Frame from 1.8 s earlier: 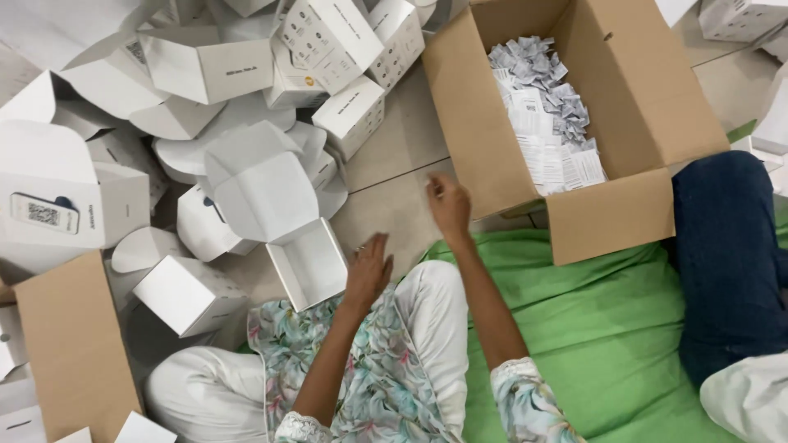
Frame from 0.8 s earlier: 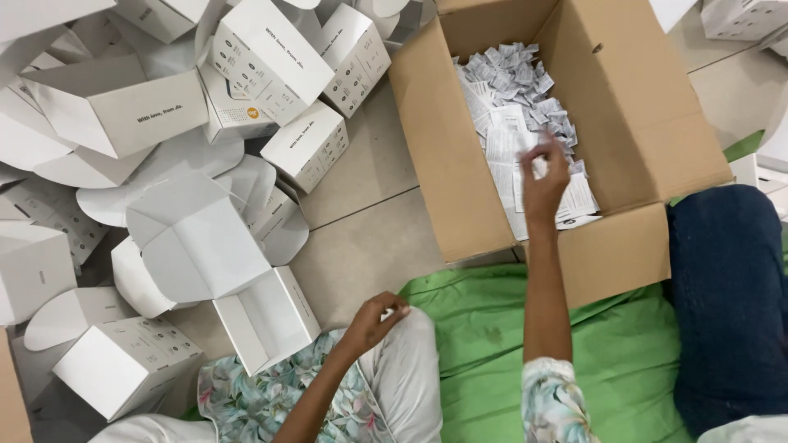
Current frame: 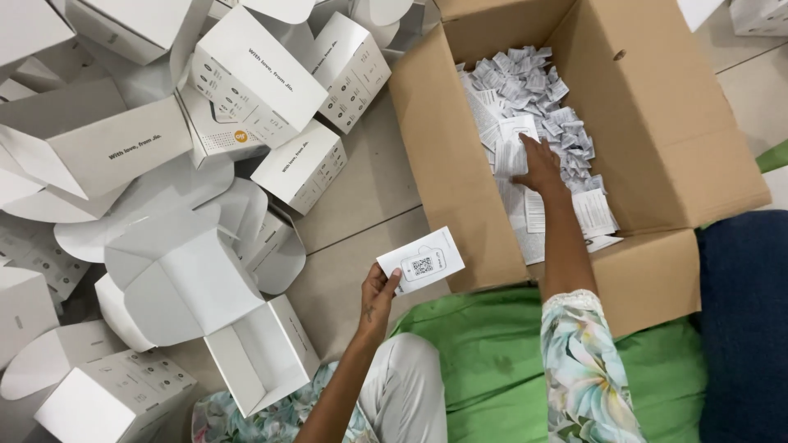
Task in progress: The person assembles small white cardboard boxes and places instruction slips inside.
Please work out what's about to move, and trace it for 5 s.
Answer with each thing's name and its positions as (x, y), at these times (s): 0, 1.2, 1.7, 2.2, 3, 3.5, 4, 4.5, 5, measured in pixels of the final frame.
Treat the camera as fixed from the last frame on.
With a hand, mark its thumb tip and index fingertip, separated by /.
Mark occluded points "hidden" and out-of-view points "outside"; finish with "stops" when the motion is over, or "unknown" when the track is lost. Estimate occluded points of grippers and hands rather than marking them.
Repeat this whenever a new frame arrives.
instruction slip with QR code: (420, 261) (428, 271) (438, 274) (435, 270) (451, 265) hidden hidden hidden hidden
white booklet with Jio logo: hidden hidden hidden hidden (509, 213) (405, 327) (271, 367) (240, 371) (258, 381)
folded printed leaflet: (515, 144) (550, 153) (518, 182) (521, 189) hidden hidden hidden hidden hidden
left hand: (396, 270)/(397, 262) (406, 279)/(408, 272) (416, 277)/(418, 272) (412, 276)/(414, 270) (421, 270)/(406, 239) (403, 290)/(383, 261) (273, 327)/(257, 316) (281, 345)/(270, 321) (469, 310)/(485, 293)
right hand: (513, 183)/(520, 138) (555, 161)/(546, 164) (551, 189)/(531, 178) (535, 181)/(549, 166) (546, 210)/(550, 213) (467, 263)/(453, 245) (338, 327)/(340, 318) (325, 324)/(330, 317) (545, 200)/(549, 196)

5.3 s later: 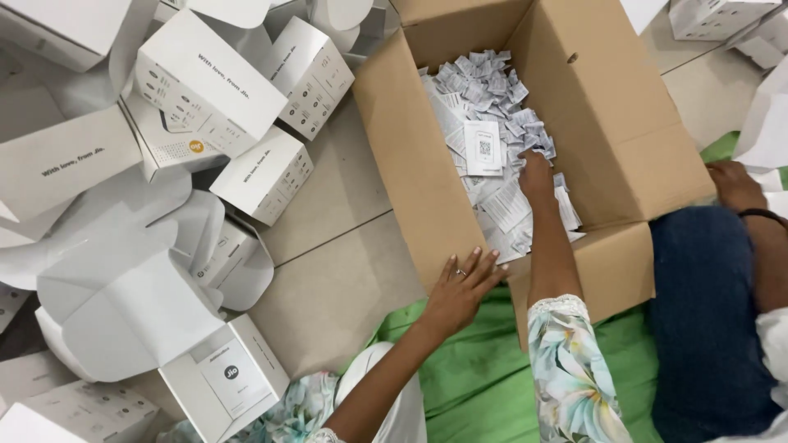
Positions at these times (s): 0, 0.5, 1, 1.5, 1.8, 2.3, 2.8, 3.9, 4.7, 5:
small silica gel sachet: hidden (525, 148) (355, 288) (247, 365) hidden hidden hidden hidden hidden hidden
folded white cardboard insert with slot: outside outside outside outside outside outside outside (140, 352) (271, 328) (258, 336)
left hand: (471, 293)/(504, 266) (474, 301)/(505, 261) (354, 290)/(348, 271) (198, 393)/(187, 380) outside outside outside (97, 428)/(79, 432) (238, 349)/(250, 332) (275, 370)/(253, 333)
right hand: (523, 168)/(520, 154) (529, 150)/(529, 144) (360, 281)/(359, 275) (232, 369)/(228, 358) outside outside outside (129, 375)/(139, 319) (276, 340)/(274, 304) (269, 359)/(268, 310)

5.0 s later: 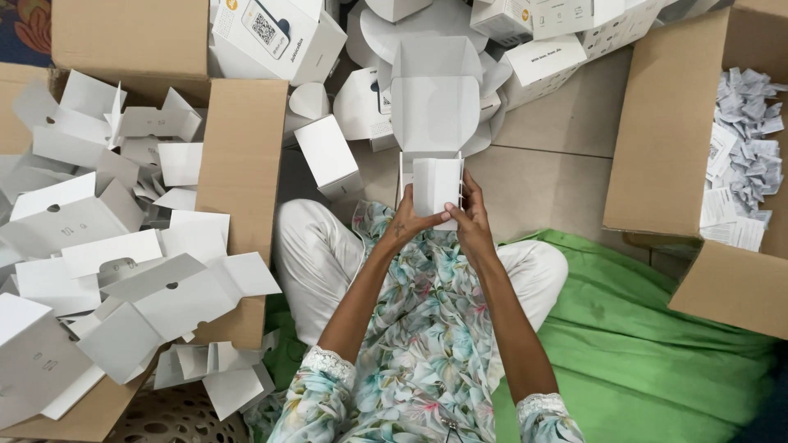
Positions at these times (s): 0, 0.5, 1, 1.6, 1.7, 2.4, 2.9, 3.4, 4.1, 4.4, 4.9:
folded white cardboard insert with slot: (435, 188) (456, 194) (451, 202) (446, 183) (443, 189) (456, 211) (441, 198) (435, 197) (428, 192) stops
left hand: (447, 216)/(425, 184) (444, 215)/(430, 171) (421, 204)/(428, 204) (423, 214)/(411, 175) (436, 214)/(410, 171) (436, 215)/(435, 188) (428, 195)/(422, 166) (434, 177)/(441, 158) (409, 198)/(417, 192) (412, 212)/(412, 219) (418, 219)/(414, 218)
right hand: (448, 206)/(464, 172) (477, 208)/(478, 186) (495, 206)/(476, 188) (452, 218)/(472, 204) (447, 219)/(468, 209) (435, 235)/(454, 227) (435, 245)/(475, 212) (456, 221)/(471, 198) (440, 209)/(433, 201) stops

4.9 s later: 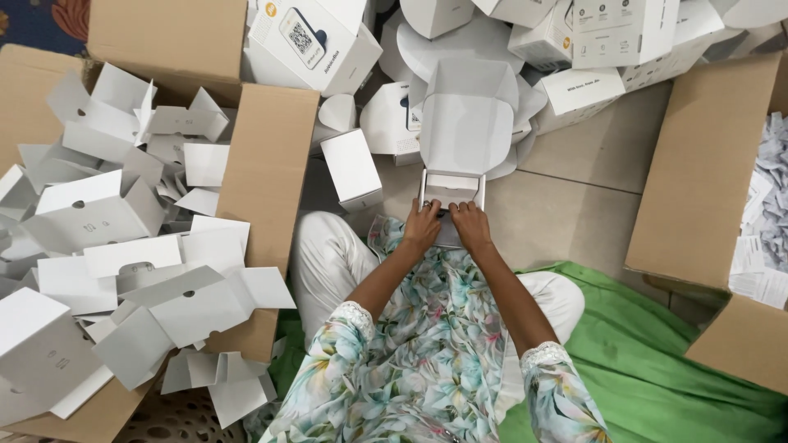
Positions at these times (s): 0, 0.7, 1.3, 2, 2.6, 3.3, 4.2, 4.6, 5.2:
folded white cardboard insert with slot: (449, 199) (452, 209) (450, 206) (440, 211) (441, 228) stops
white cardboard insert with round hole: (193, 306) (193, 306) (193, 306) (193, 306) (193, 306) (191, 331) (423, 228) (475, 216) (468, 207)
folded white cardboard insert with square flap: (187, 119) (187, 119) (187, 119) (187, 119) (187, 119) (174, 117) (197, 101) stops
left hand: (434, 225)/(430, 224) (436, 237)/(434, 235) (428, 238)/(426, 232) (418, 218)/(419, 211) (234, 185)/(228, 133) (148, 103)/(135, 97) (395, 246)/(401, 190) (431, 240)/(427, 171) (436, 223)/(428, 151)
right hand: (460, 218)/(455, 211) (467, 229)/(460, 222) (463, 219)/(459, 216) (444, 212)/(442, 203) (292, 254)/(271, 231) (302, 248)/(306, 232) (482, 140)/(477, 138) (536, 181)/(521, 165) (487, 223)/(510, 191)

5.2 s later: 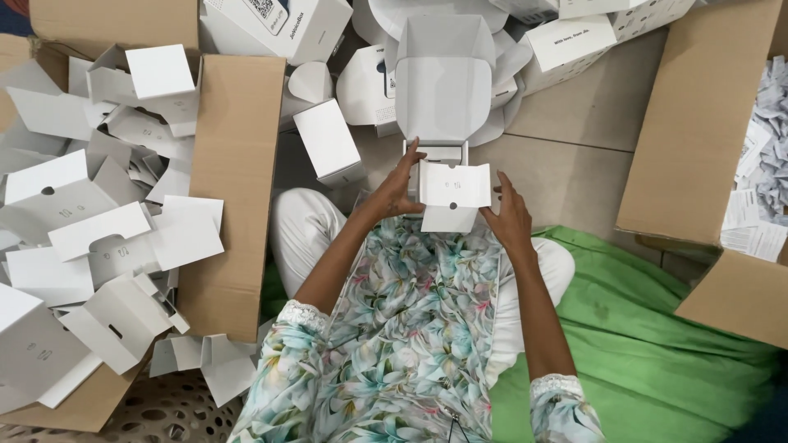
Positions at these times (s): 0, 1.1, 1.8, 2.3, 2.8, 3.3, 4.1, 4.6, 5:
white cardboard insert with round hole: (453, 193) (445, 182) (444, 187) (448, 188) (446, 188) (447, 191) (445, 180) stops
left hand: (425, 209)/(413, 135) (412, 208)/(421, 142) (414, 204)/(420, 157) (416, 199)/(422, 170) (422, 202)/(421, 162) (418, 199)/(417, 193) (428, 217)/(421, 177) (413, 202)/(421, 159) (411, 212)/(410, 165)
right hand: (478, 206)/(500, 172) (473, 196)/(468, 155) (471, 194)/(465, 157) (475, 186)/(466, 158) (470, 197)/(473, 145) (466, 197)/(465, 181) (453, 222)/(451, 192) (450, 212)/(443, 172) (448, 194)/(441, 169)

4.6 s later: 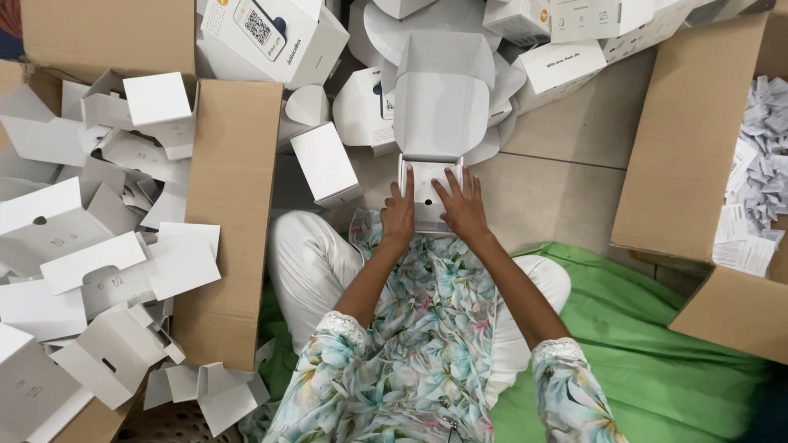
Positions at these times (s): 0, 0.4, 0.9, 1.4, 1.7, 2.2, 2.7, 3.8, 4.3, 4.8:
white product box with hinged lid: (431, 162) (431, 162) (435, 161) (433, 168) (437, 190) (436, 205) (440, 190) (439, 192) (436, 196) (434, 206)
left hand: (404, 213)/(411, 170) (402, 223)/(399, 176) (414, 210)/(395, 166) (402, 131)/(397, 125) (402, 187)/(401, 185) (401, 209)/(404, 206) (406, 198)/(402, 180) (406, 194)/(401, 188) (380, 178)/(378, 166) (421, 208)/(408, 195)
right hand: (441, 222)/(433, 182) (438, 204)/(430, 179) (471, 135)/(496, 125) (478, 128)/(486, 121) (478, 188)/(492, 179) (458, 222)/(465, 211) (468, 202)/(465, 198) (458, 206)/(457, 202) (521, 202)/(516, 196) (454, 212)/(464, 203)

